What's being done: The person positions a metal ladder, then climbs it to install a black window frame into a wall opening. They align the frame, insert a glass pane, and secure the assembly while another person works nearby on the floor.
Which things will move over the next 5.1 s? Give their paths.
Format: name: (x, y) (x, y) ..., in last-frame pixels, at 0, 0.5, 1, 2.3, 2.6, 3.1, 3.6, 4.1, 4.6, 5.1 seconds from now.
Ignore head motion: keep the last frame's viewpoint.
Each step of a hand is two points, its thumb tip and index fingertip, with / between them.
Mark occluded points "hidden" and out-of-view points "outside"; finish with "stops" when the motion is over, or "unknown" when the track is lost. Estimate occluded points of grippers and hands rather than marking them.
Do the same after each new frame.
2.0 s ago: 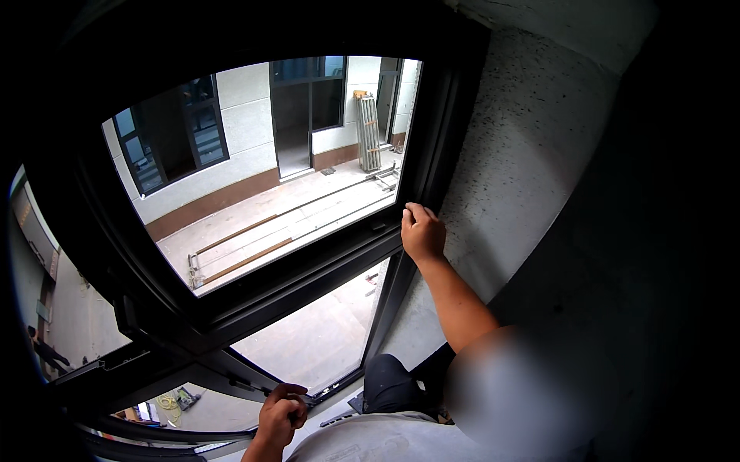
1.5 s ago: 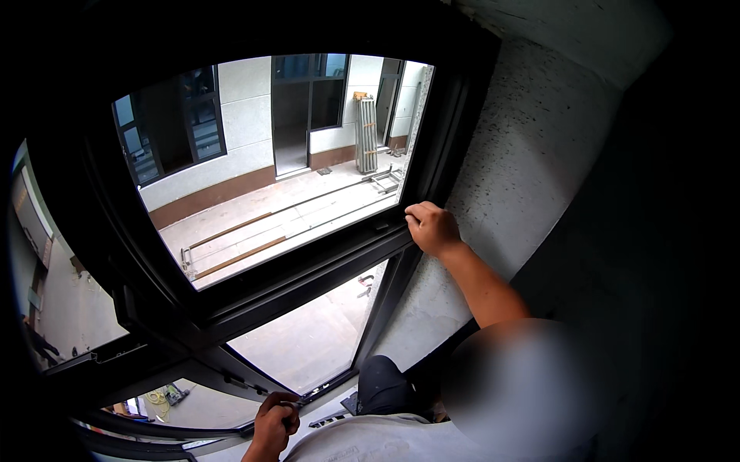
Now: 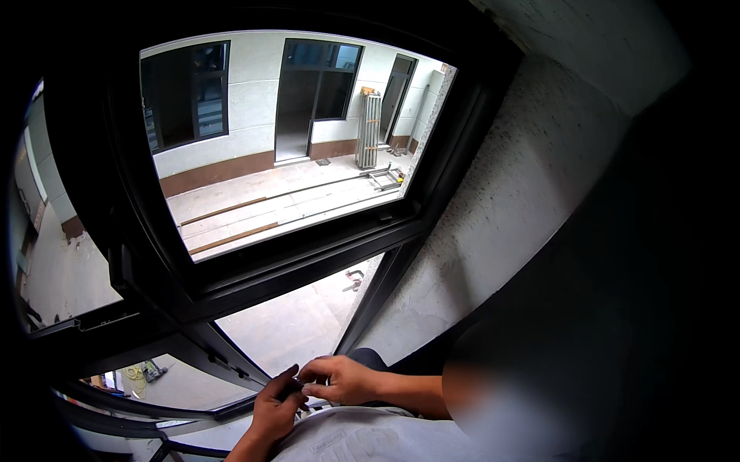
small black spacer block: (294, 387) (398, 241) (418, 198) hidden hidden hidden hidden hidden hidden hidden
left hand: (303, 394)/(295, 369) (289, 397)/(273, 378) (287, 404)/(284, 396) (285, 405)/(282, 398) (287, 406)/(285, 399) (286, 404)/(285, 399) (288, 404)/(285, 398) (287, 406)/(284, 399) (256, 414)/(251, 405) outside/(129, 461)
right hand: (309, 390)/(306, 380) (396, 246)/(397, 244) (413, 205)/(417, 205) (410, 208)/(415, 208) (407, 209)/(411, 213) (406, 208)/(412, 210) (411, 204)/(417, 205) (412, 201)/(417, 203) (375, 261)/(382, 267) (302, 400)/(300, 393)

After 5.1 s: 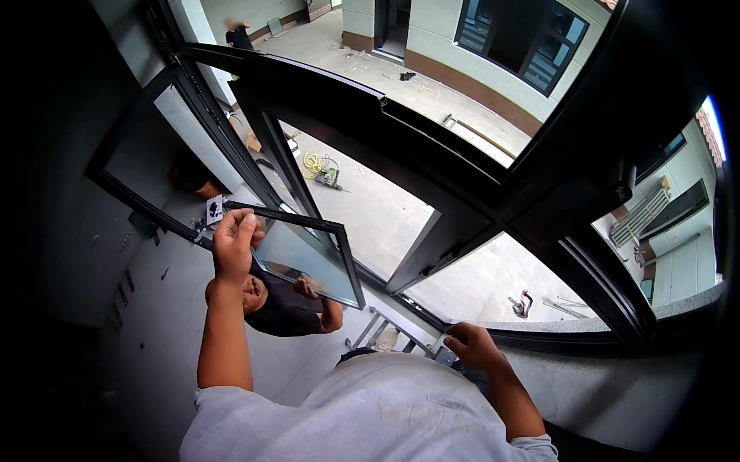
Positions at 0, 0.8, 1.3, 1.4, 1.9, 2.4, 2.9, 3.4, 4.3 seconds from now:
black-edged glass pane: (298, 256) (336, 275) (336, 273) (346, 280) (406, 324) (514, 336) (697, 290) (702, 274) (700, 272)
left hand: (250, 214)/(254, 215) (238, 227)/(259, 230) (242, 223)/(262, 208) (245, 226)/(267, 213) (301, 225)/(291, 213) (301, 206)/(286, 189) (578, 67)/(559, 77) (642, 64)/(596, 71) (654, 87)/(609, 92)
right hand: (447, 342)/(449, 336) (400, 311)/(407, 295) (417, 318)/(426, 307) (432, 311)/(442, 306) (509, 347)/(503, 334) (634, 406)/(620, 384) unknown

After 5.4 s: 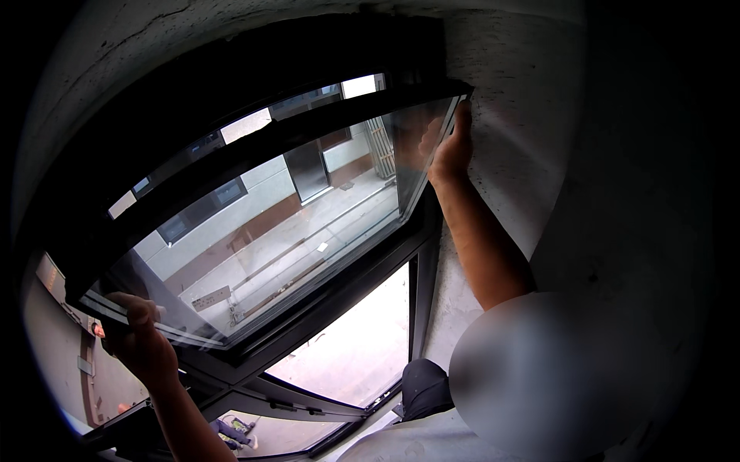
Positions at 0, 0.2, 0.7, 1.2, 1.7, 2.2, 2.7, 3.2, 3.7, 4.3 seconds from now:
black-edged glass pane: (283, 225) (281, 228) (275, 230) (260, 227) (263, 237) (263, 235) (263, 230) (263, 223) (268, 211) (271, 215)
left hand: (134, 304)/(137, 304) (135, 305)/(138, 310) (140, 308)/(138, 305) (151, 293)/(95, 282) (167, 257)/(91, 237) (243, 288)/(164, 260) unknown
right hand: (468, 103)/(434, 123) (463, 106)/(430, 123) (453, 116)/(447, 114) (411, 120)/(429, 100) (356, 175)/(382, 131) (311, 240)/(334, 192) unknown

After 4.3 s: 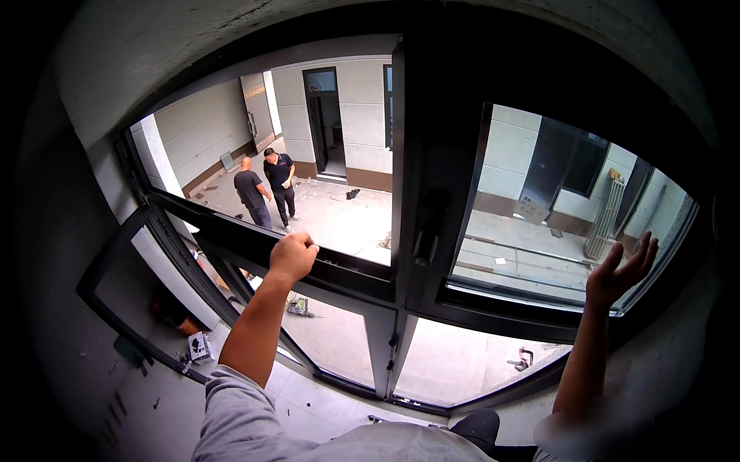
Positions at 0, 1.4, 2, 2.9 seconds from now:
black-edged glass pane: (564, 217) (564, 210) (563, 214) (582, 221)
small black spacer block: hidden hidden (327, 255) (377, 190)
left hand: (315, 247)/(311, 248) (346, 261)/(334, 255) (315, 249)/(330, 236) (389, 215)/(386, 160)
right hand: (617, 247)/(646, 232) (617, 250)/(646, 235) (611, 249)/(643, 235) (551, 195)/(571, 153)

